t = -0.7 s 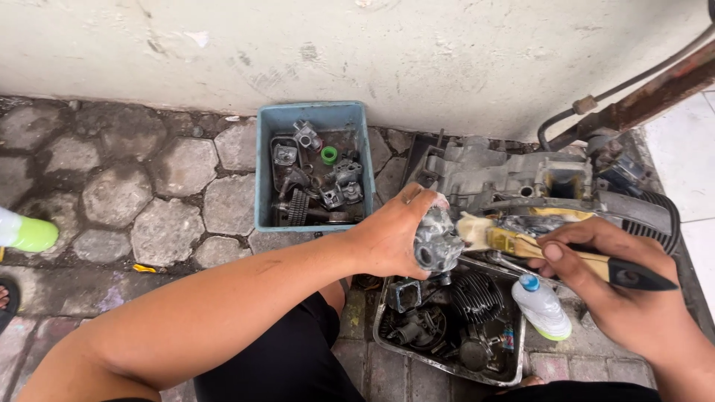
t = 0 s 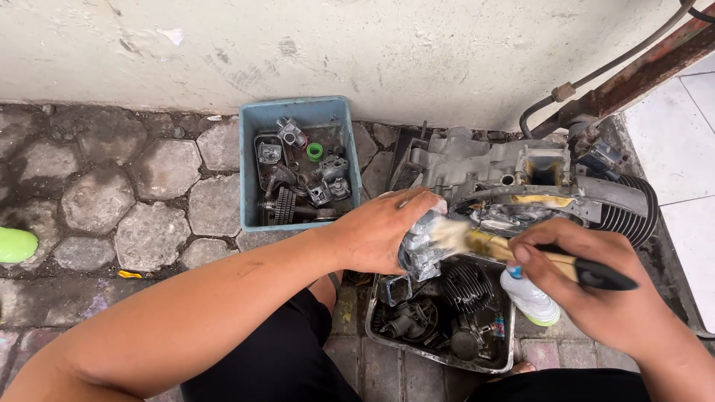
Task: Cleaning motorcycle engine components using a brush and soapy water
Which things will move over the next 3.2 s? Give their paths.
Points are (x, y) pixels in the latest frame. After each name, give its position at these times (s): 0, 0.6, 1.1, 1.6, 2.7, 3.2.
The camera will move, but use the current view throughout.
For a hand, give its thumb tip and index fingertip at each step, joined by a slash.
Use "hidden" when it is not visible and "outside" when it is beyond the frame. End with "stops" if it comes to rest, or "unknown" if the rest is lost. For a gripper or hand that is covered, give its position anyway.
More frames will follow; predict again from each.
soapy silver carburetor body: (425, 242) (426, 240) (429, 211) (414, 201) stops
wooden paintbrush with black-tipped handle: (531, 256) (544, 259) (553, 236) (533, 230) (538, 208) (540, 234)
left hand: (426, 278)/(440, 207) (427, 278)/(442, 206) (436, 226)/(434, 192) (421, 208)/(404, 181) (415, 207)/(390, 173) (421, 199)/(417, 184)
right hand: (526, 260)/(523, 267) (529, 257)/(527, 255) (548, 228)/(547, 229) (526, 227)/(523, 219) (541, 217)/(538, 206) (531, 226)/(532, 225)

